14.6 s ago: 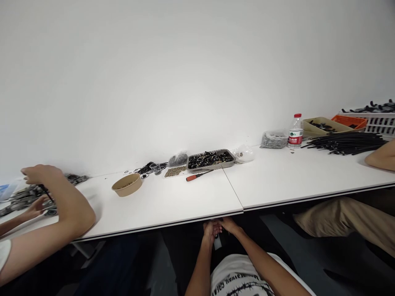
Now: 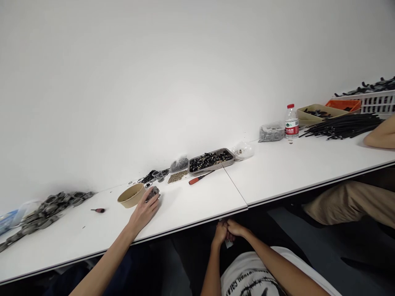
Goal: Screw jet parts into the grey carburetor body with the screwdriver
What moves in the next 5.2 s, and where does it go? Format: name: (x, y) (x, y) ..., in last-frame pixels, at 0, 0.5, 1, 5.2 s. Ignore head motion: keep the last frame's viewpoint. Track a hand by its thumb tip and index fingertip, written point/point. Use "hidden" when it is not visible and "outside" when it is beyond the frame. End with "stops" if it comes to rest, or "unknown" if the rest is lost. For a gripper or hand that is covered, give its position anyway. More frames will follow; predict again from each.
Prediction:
left hand: (152, 200)/(152, 195) (155, 202)/(155, 188) (153, 199)/(151, 186) (236, 224)/(242, 211)

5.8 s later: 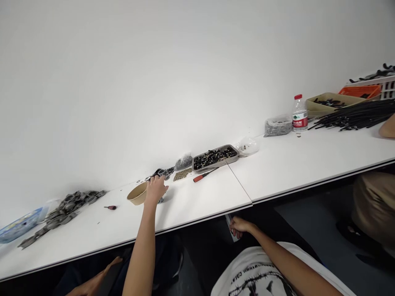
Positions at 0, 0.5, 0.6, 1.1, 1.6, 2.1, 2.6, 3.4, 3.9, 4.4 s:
grey metal carburetor body: (160, 197) (162, 192) (161, 191) (168, 190) (203, 184) (214, 191) (222, 184) stops
left hand: (165, 185)/(165, 179) (161, 189)/(164, 182) (161, 189)/(163, 182) (166, 185)/(164, 178) (199, 180)/(197, 169) (210, 187)/(209, 173) (194, 161)/(193, 159) (188, 170)/(187, 167) stops
right hand: (231, 227)/(231, 230) (233, 227)/(231, 230) (232, 227)/(231, 231) (229, 219)/(231, 231) (213, 212)/(212, 214) (218, 196)/(217, 186) (222, 187)/(220, 183) (216, 188)/(215, 182) (226, 152)/(224, 152) (206, 162)/(201, 160)

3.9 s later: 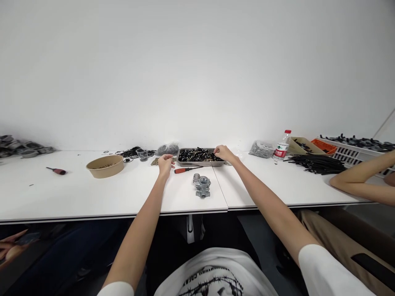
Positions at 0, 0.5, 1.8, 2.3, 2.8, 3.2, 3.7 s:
small black jet screw: hidden hidden hidden hidden (197, 159) (186, 161) (185, 158)
left hand: (172, 159)/(173, 156) (172, 159)/(173, 157) (184, 158)/(183, 157) (183, 158)/(182, 158) (184, 156)/(181, 157) (183, 154)/(179, 156) (184, 155)/(183, 160)
right hand: (217, 154)/(214, 154) (193, 157)/(189, 154) (188, 153)/(187, 152) (201, 162)/(196, 161) (198, 162)/(196, 159) (187, 162)/(188, 164) (183, 156)/(186, 160)

